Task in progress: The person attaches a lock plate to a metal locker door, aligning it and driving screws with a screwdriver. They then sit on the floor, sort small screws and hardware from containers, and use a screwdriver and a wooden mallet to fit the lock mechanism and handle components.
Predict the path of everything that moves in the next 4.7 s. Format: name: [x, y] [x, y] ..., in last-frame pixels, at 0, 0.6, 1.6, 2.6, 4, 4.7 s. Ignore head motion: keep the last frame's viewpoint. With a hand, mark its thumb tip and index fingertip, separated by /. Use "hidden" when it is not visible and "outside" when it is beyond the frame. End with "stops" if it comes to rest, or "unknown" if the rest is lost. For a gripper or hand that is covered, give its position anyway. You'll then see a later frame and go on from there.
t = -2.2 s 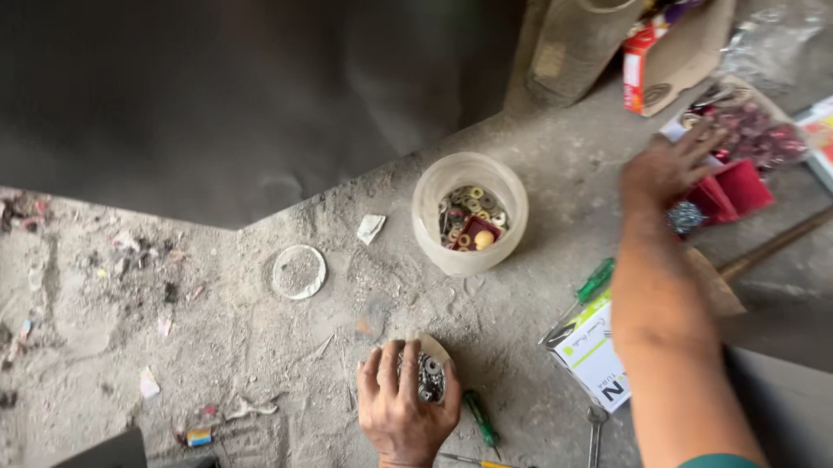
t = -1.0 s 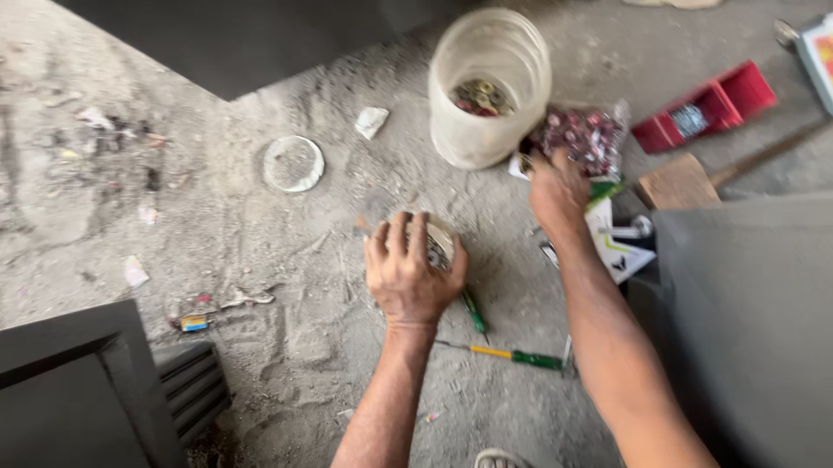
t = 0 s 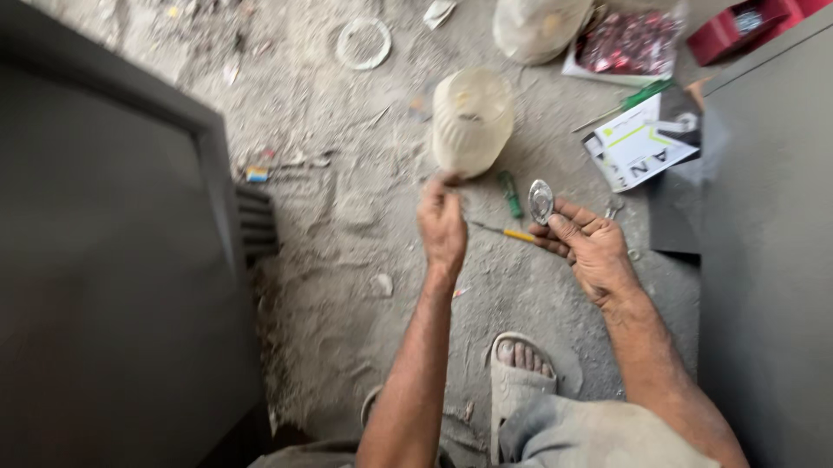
oval metal lock plate: [540, 200] [515, 242] [449, 252] [494, 217] [480, 86] [501, 91]
yellow-shaft screwdriver with green handle: [521, 235] [521, 235] [533, 239] [485, 279] stops
short green-handled screwdriver: [512, 196] [512, 196] [512, 196] [553, 181] outside outside
left hand: [461, 193]/[465, 170] [496, 241]/[500, 219] [444, 260]/[446, 252] [492, 225]/[488, 218] [474, 100]/[472, 90] [498, 97]/[494, 89]
right hand: [554, 221]/[544, 205] [533, 251]/[524, 240] [566, 264]/[573, 245] [539, 192]/[553, 182] [545, 39]/outside [616, 2]/outside

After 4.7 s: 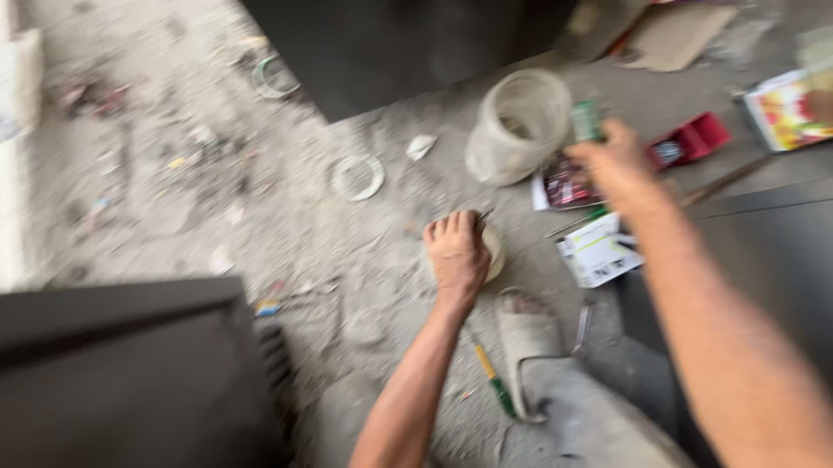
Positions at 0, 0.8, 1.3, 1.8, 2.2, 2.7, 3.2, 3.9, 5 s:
oval metal lock plate: [485, 214] [566, 124] [563, 122] [561, 121] [559, 120] [555, 96] [497, 229] [395, 310] [437, 317]
short green-handled screwdriver: [587, 124] [556, 100] [560, 114] [555, 119] [533, 97] [528, 78] [491, 216] [388, 333] [436, 348]
wooden mallet: [683, 202] [683, 202] [683, 202] [680, 194] [714, 169] [600, 141] [517, 248] [526, 275] [565, 333]
red plastic bin: [703, 135] [690, 147] [673, 154] [695, 140] stops
left hand: [484, 219]/[480, 214] [564, 127]/[570, 117] [558, 145]/[567, 129] [558, 151]/[566, 130] [555, 124]/[550, 110] [550, 102]/[543, 93] [489, 231]/[491, 226] [393, 315]/[397, 316] [432, 326]/[439, 323]
right hand: [571, 144]/[580, 130] [654, 145]/[710, 155] [627, 155]/[655, 165] [703, 212]/[705, 243] [730, 188]/[750, 211] [631, 164]/[666, 150] [520, 280]/[519, 275] [554, 334]/[548, 332] [492, 368]/[492, 346]

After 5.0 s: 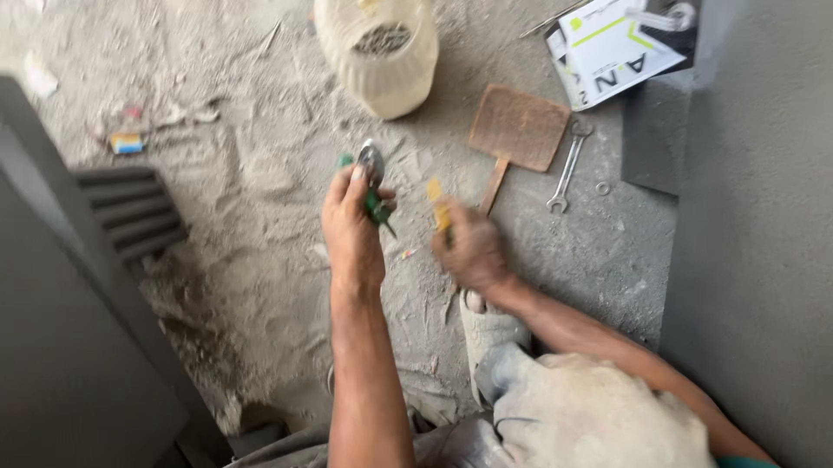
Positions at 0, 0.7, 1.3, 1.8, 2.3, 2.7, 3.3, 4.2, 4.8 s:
oval metal lock plate: [370, 162] [408, 172] [455, 171] [472, 172] [466, 87] outside outside outside outside
yellow-shaft screwdriver with green handle: [440, 212] [494, 185] [576, 177] [536, 215] [487, 235] stops
short green-handled screwdriver: [370, 202] [404, 207] [443, 195] [473, 196] [434, 65] outside outside [345, 10] outside
white and black A.N handle box: [625, 45] [625, 45] [625, 45] [625, 45] [625, 45] [608, 51] [495, 126] stops
left hand: [362, 173]/[374, 170] [401, 181]/[411, 181] [439, 175]/[452, 177] [458, 176]/[473, 175] [444, 108]/[446, 99] outside [391, 19]/outside [374, 33]/[367, 26] [397, 1]/outside
right hand: [448, 226]/[450, 202] [490, 192]/[505, 171] [562, 185]/[576, 183] [538, 196]/[548, 191] [542, 109]/[559, 84] outside [579, 79]/[574, 63] outside outside

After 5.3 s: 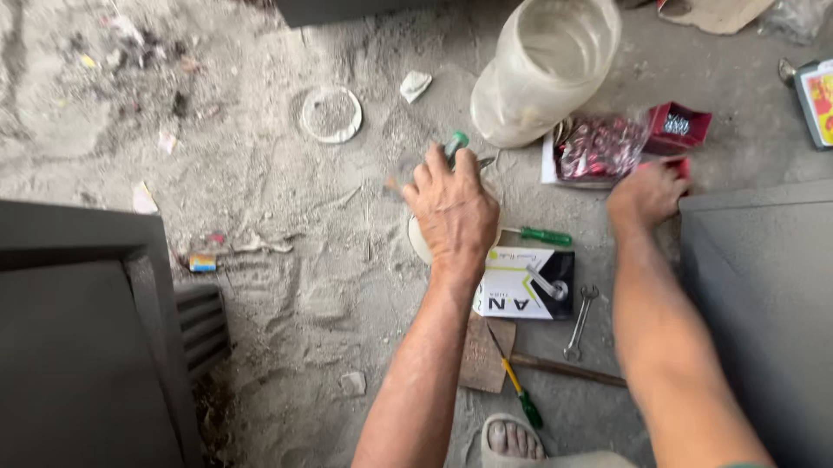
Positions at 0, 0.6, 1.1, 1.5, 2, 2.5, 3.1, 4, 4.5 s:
oval metal lock plate: [484, 162] [466, 155] [454, 155] [457, 158] [464, 155] [471, 150] [471, 140] [423, 326] [450, 329]
short green-handled screwdriver: [454, 146] [435, 140] [422, 138] [426, 141] [432, 139] [439, 134] [436, 127] [405, 329] [438, 330]
wooden mallet: [487, 354] [487, 354] [487, 354] [487, 354] [487, 354] [487, 354] [487, 354] [482, 385] [560, 451]
red plastic bin: [666, 173] [596, 231] [586, 215] [579, 217] [591, 211] [597, 212] [587, 213] [610, 245] [610, 245]
left hand: [469, 176]/[465, 162] [451, 162]/[444, 152] [440, 157]/[433, 153] [443, 161]/[438, 156] [449, 158]/[444, 153] [457, 155]/[451, 148] [452, 145]/[448, 137] [413, 327]/[418, 324] [443, 336]/[450, 336]
right hand: [642, 172]/[653, 170] [579, 242]/[576, 240] [604, 202]/[594, 191] [584, 207]/[576, 201] [607, 208]/[599, 203] [615, 215]/[611, 214] [593, 216]/[595, 219] [463, 339]/[461, 314] [533, 338]/[531, 323]

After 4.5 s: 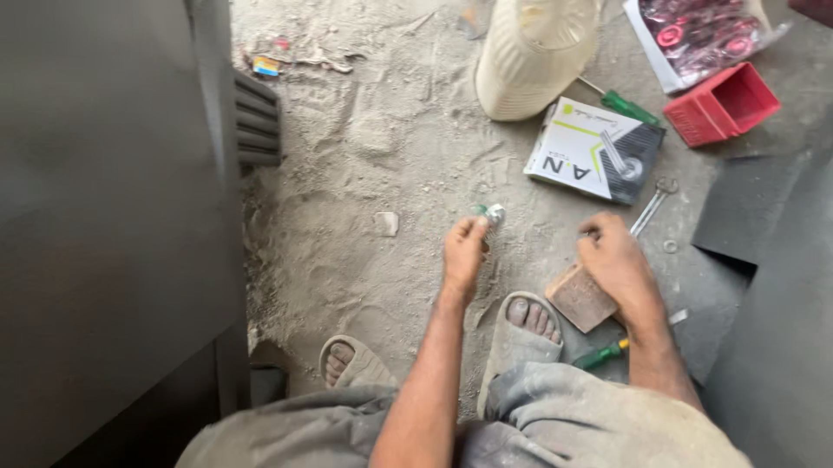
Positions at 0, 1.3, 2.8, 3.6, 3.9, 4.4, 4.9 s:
oval metal lock plate: [493, 216] [537, 225] [509, 239] [535, 233] [535, 229] stops
short green-handled screwdriver: [480, 214] [526, 247] [518, 262] [596, 227] [592, 225] [582, 221] [578, 220]
left hand: [484, 221]/[491, 224] [525, 234]/[535, 230] [508, 239]/[521, 246] [530, 241]/[531, 226] [530, 237]/[531, 225] stops
right hand: [579, 244]/[582, 230] [536, 242]/[537, 235] [529, 274]/[534, 254] [591, 230]/[629, 207] [584, 230]/[620, 210] [572, 230]/[605, 209] [566, 229]/[595, 210]

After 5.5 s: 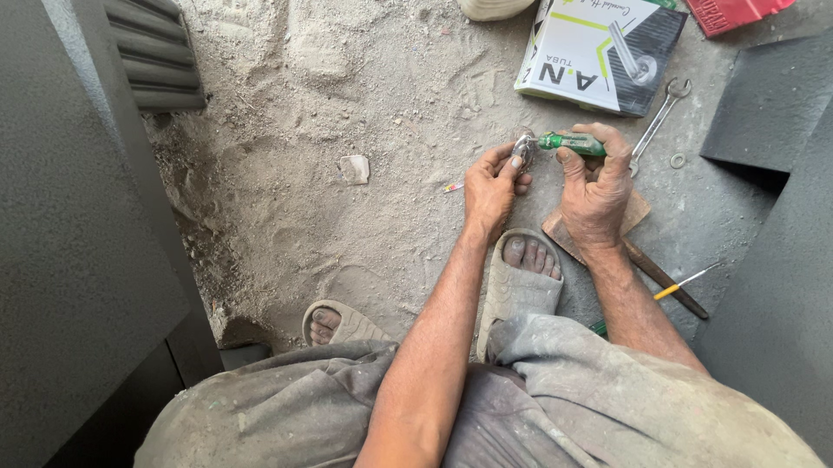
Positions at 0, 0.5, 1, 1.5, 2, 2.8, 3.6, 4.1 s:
short green-handled screwdriver: [570, 143] [570, 143] [569, 143] [566, 144] [565, 145] [561, 146] [549, 141] [557, 142]
left hand: [517, 159]/[517, 145] [518, 157]/[519, 144] [520, 158]/[520, 144] [521, 158]/[522, 144] [523, 156]/[523, 143] [526, 154]/[526, 142] [515, 155]/[517, 123] [548, 153]/[574, 116]
right hand: [557, 155]/[588, 129] [558, 156]/[588, 130] [556, 155]/[583, 131] [552, 156]/[578, 130] [553, 156]/[580, 132] [551, 156]/[573, 135] [546, 148]/[556, 126] [551, 150]/[554, 123]

